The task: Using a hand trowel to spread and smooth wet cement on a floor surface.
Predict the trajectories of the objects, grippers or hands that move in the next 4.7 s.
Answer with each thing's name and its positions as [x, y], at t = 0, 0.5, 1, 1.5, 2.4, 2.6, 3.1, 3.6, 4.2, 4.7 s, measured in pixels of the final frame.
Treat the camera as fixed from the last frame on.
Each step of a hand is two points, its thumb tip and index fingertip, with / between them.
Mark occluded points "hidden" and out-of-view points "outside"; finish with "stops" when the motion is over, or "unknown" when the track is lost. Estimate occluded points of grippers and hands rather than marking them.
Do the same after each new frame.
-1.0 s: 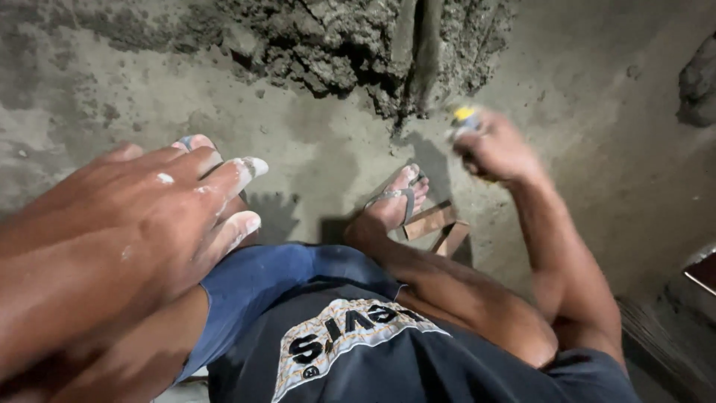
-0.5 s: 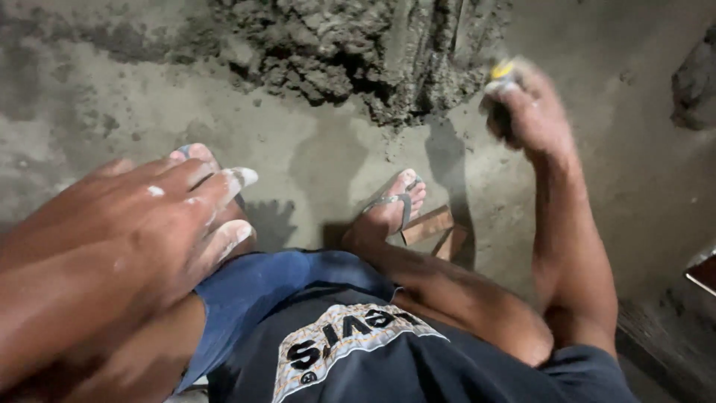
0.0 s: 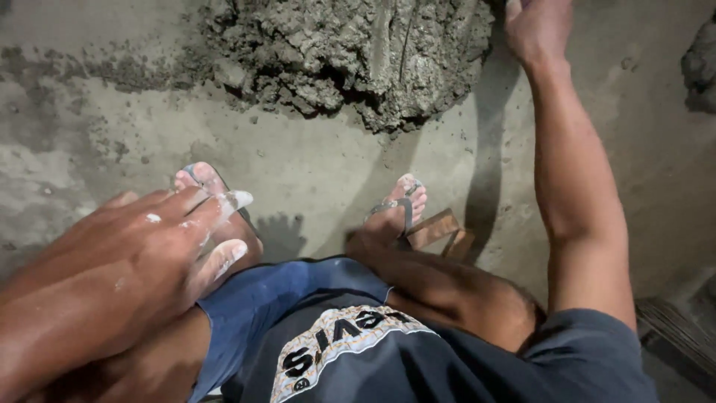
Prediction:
hand trowel with yellow and grey handle: [497, 32] [515, 7] [525, 6] [515, 1] outside outside [499, 21] [508, 42] [517, 65] [472, 65]
left hand: [230, 259]/[228, 220] [230, 255]/[228, 241] [237, 254]/[231, 203] [239, 256]/[233, 207] [236, 258]/[228, 215] [235, 253]/[224, 233] [239, 252]/[233, 208] [243, 256]/[223, 245] [239, 243]/[231, 204] [245, 254]/[230, 229]
right hand: [515, 8]/[525, 4] [514, 19]/[526, 13] [514, 14]/[526, 4] [507, 22]/[521, 7] outside [529, 13]/[539, 10] [500, 47]/[503, 53] [530, 12]/outside [528, 110]/[548, 112] [460, 103]/[465, 105]

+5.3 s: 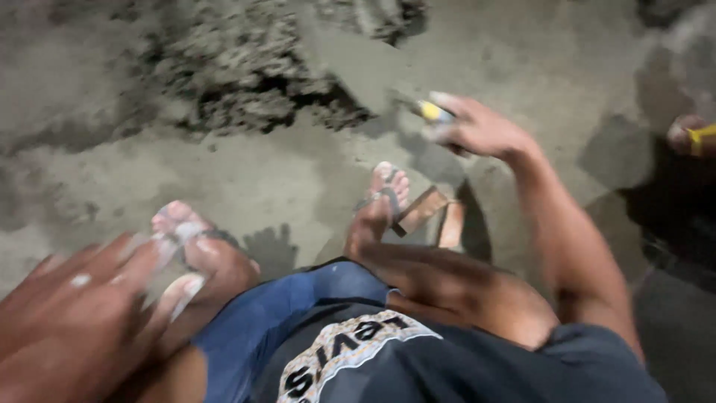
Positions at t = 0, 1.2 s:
hand trowel with yellow and grey handle: [383, 85] [392, 31]
left hand: [186, 290]/[174, 251] [199, 299]/[188, 237]
right hand: [441, 137]/[433, 116] [397, 89]/[419, 79]

